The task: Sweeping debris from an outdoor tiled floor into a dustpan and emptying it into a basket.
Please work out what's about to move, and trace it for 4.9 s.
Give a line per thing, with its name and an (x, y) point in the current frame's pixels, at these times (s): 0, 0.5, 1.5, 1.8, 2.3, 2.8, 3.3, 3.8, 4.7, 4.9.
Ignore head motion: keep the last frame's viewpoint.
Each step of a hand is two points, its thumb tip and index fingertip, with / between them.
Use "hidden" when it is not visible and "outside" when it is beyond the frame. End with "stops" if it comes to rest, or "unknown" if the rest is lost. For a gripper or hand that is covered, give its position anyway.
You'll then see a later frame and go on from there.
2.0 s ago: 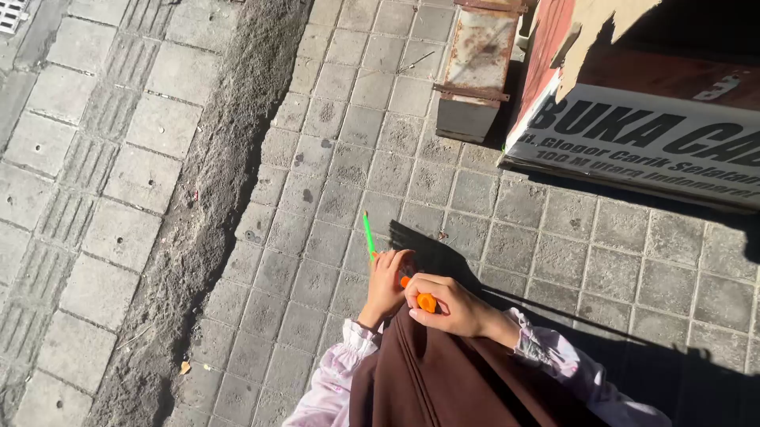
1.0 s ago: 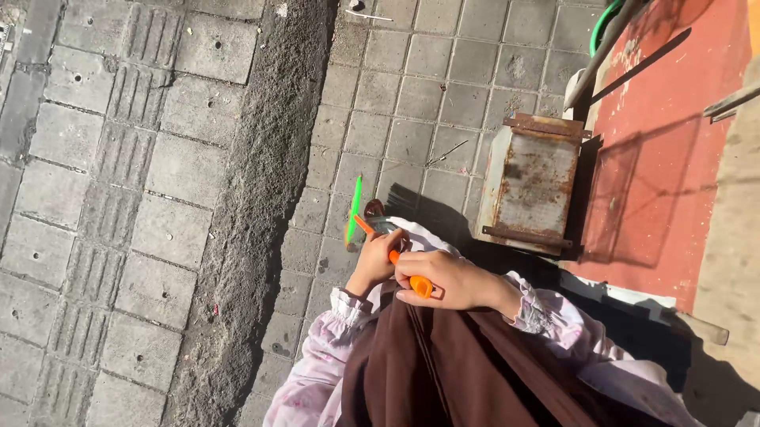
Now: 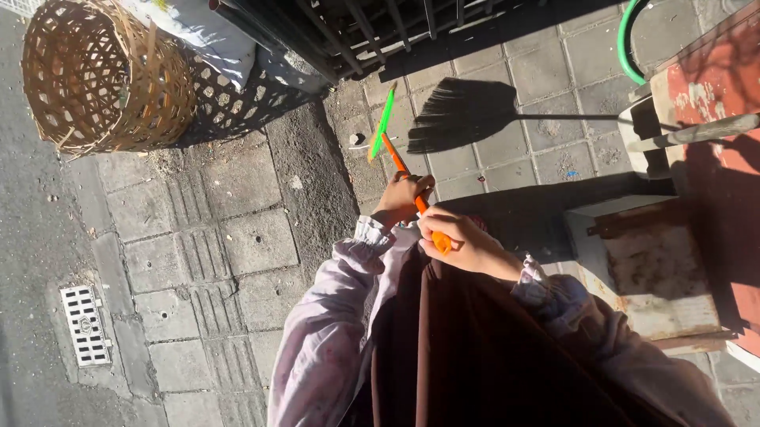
broom with orange handle and green head: (400, 164) (412, 149) (459, 239) (461, 267) (506, 344) (520, 303) (582, 233) (617, 220) (609, 237) (588, 235)
cream long-handled dustpan: (647, 136) (647, 136) (647, 136) (647, 136) (647, 136) (647, 136) (647, 136) (672, 142) (619, 159) (603, 162)
thin white straw: (363, 146) (363, 146) (459, 197) (505, 264) (556, 351) (557, 318) stops
left hand: (430, 191)/(429, 186) (408, 199)/(412, 195) (432, 267)/(434, 265) (430, 313)/(440, 312) (480, 358)/(487, 358) (494, 336)/(508, 333) (535, 259)/(550, 258) (757, 150)/outside (622, 179)/(639, 163) (609, 181)/(613, 166)
right hand: (422, 245)/(433, 236) (372, 201)/(380, 200) (377, 274)/(384, 272) (366, 362)/(377, 361) (443, 373)/(451, 375) (463, 385)/(467, 392) (560, 275)/(558, 280) (604, 245)/(603, 252) (607, 271)/(598, 270) (579, 263)/(577, 266)

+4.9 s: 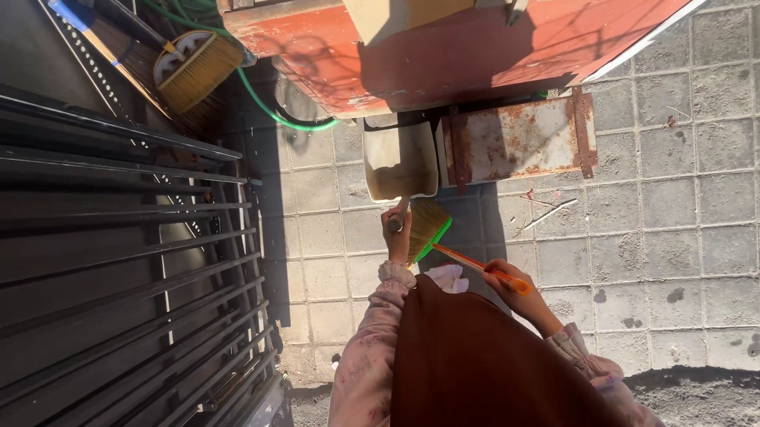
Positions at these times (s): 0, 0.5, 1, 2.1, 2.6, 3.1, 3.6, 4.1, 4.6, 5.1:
broom with orange handle and green head: (457, 256) (443, 251) (415, 193) (392, 197) (406, 227) (364, 226) (419, 281) (501, 330) (552, 327) (681, 323)
cream long-handled dustpan: (399, 166) (348, 210) (298, 278) (329, 202) (314, 216) (310, 225) (329, 224) (351, 252) (390, 259) (457, 248)
left hand: (412, 212)/(399, 206) (296, 290)/(286, 289) (271, 323)/(260, 335) (243, 238)/(227, 238) (241, 244)/(226, 241) (246, 254)/(230, 249) (294, 265)/(278, 262) (329, 301)/(313, 303) (401, 310)/(387, 306) (492, 305)/(482, 298)
right hand: (483, 274)/(486, 271) (476, 273)/(475, 263) (454, 234)/(452, 215) (423, 263)/(425, 247) (423, 281)/(428, 275) (375, 273)/(379, 252) (445, 353)/(447, 327) (517, 403)/(519, 379) (551, 379)/(553, 364) (640, 402)/(663, 390)

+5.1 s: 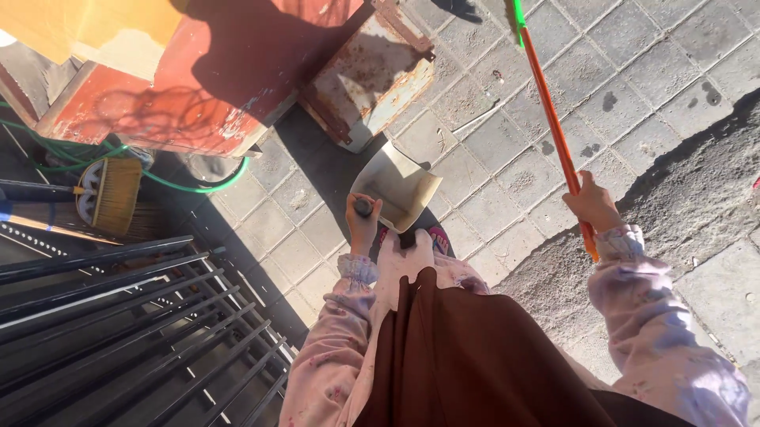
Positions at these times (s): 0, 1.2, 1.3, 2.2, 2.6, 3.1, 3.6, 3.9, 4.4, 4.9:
broom with orange handle and green head: (547, 107) (529, 101) (524, 130) (585, 122) (588, 112) (511, 156) (501, 151) (504, 182) (657, 53) outside
cream long-handled dustpan: (395, 189) (409, 147) (413, 148) (454, 144) (438, 152) (414, 192) (396, 212) (424, 197) (524, 52) outside
thin white straw: (477, 117) (410, 128) (416, 131) (453, 150) (440, 156) (420, 177) (402, 209) (431, 192) (526, 54) outside
left hand: (381, 198)/(366, 198) (416, 159)/(401, 158) (415, 158)/(401, 156) (445, 161)/(433, 160) (433, 167)/(420, 166) (396, 205)/(383, 211) (389, 214)/(377, 221) (409, 192)/(397, 200) (488, 55)/(476, 64) outside
right hand: (563, 193)/(580, 171) (566, 162)/(570, 151) (573, 172)/(572, 161) (642, 177)/(636, 154) (739, 163)/(716, 139) (603, 179)/(575, 159) (590, 189)/(569, 162) (592, 219)/(572, 196) (731, 119)/(728, 95) outside

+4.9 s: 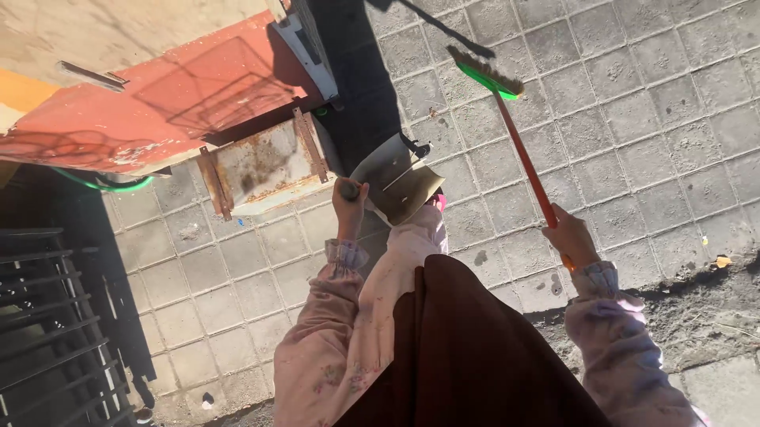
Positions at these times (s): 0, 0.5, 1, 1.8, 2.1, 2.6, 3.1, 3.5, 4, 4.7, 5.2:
broom with orange handle and green head: (521, 152) (488, 178) (532, 87) (498, 121) (519, 145) (585, 6) outside outside outside outside outside
cream long-handled dustpan: (395, 181) (389, 160) (413, 155) (423, 161) (436, 144) (475, 16) outside outside outside outside outside
thin white straw: (398, 178) (389, 154) (408, 143) (416, 147) (425, 74) outside (372, 21) stops
left hand: (367, 184)/(355, 186) (382, 162)/(371, 161) (413, 160)/(400, 157) (424, 171)/(413, 170) (409, 138)/(399, 144) (435, 5)/(426, 14) outside outside outside outside outside
right hand: (544, 228)/(548, 212) (556, 219)/(543, 195) (624, 115)/(599, 100) (569, 131)/(553, 119) (621, 155)/(587, 142) (653, 58)/(643, 34) outside outside outside outside outside

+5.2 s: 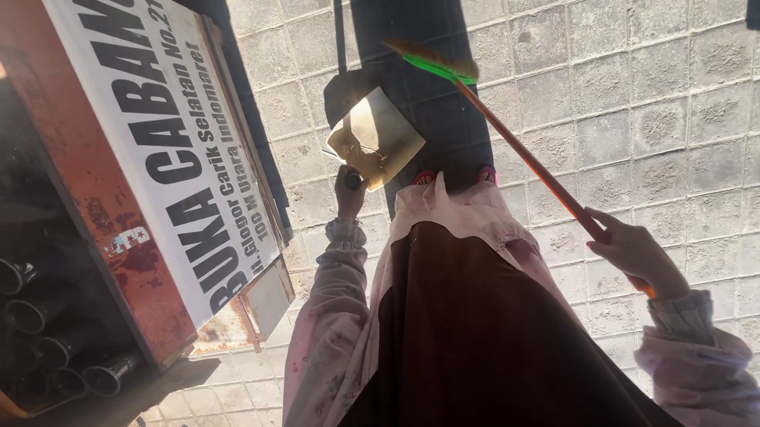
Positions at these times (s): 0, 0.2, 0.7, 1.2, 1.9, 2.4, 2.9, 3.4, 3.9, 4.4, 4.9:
broom with orange handle and green head: (528, 159) (495, 127) (488, 203) (483, 180) (480, 138) (483, 158) outside outside outside outside outside
cream long-handled dustpan: (374, 140) (370, 141) (372, 147) (370, 139) (360, 152) (390, 149) (480, 12) outside outside outside outside
left hand: (371, 178)/(358, 170) (373, 182)/(360, 174) (368, 177)/(355, 171) (361, 182)/(348, 171) (357, 173)/(341, 151) (367, 117)/(353, 115) outside outside outside outside (346, 27)/(331, 25)
right hand: (586, 244)/(588, 209) (521, 208)/(524, 181) (575, 282)/(567, 250) (507, 246)/(517, 225) (497, 220)/(513, 191) (549, 219)/(538, 200) (726, 54)/(746, 16) (650, 57)/(650, 29) outside outside (686, 4)/outside

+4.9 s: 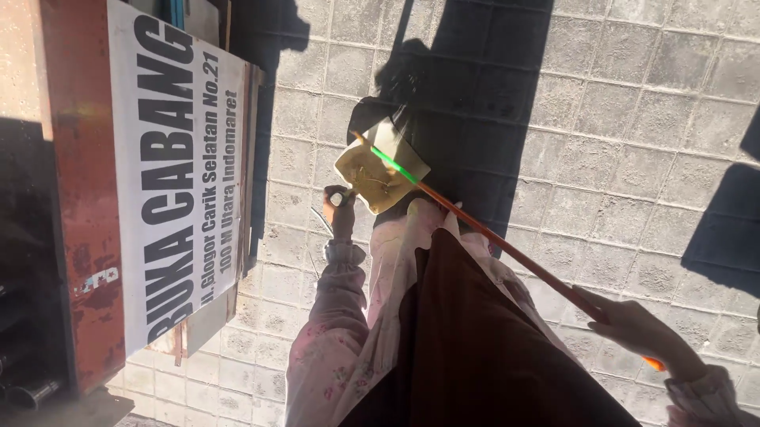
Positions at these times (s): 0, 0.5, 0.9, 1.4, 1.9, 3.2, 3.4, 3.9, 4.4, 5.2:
broom with orange handle and green head: (487, 234) (428, 105) (397, 233) (361, 155) (390, 262) (339, 338) (354, 311) (315, 365) (415, 234) (400, 179)
cream long-handled dustpan: (380, 170) (329, 202) (304, 235) (302, 240) (302, 259) outside outside (258, 406) (274, 372) (276, 234)
left hand: (355, 192)/(343, 189) (304, 250)/(290, 252) (304, 253)/(291, 258) (309, 259)/(295, 264) (312, 270)/(298, 276) outside outside outside (249, 389)/(239, 393) (241, 249)/(228, 252)
right hand: (587, 328)/(577, 287) (486, 161)/(477, 135) (482, 261)/(461, 237) (439, 184)/(421, 168) (474, 275)/(447, 263) (381, 369)/(380, 346) (401, 369)/(401, 340) (369, 404)/(363, 379) (467, 290)/(466, 262) (443, 241)/(444, 217)

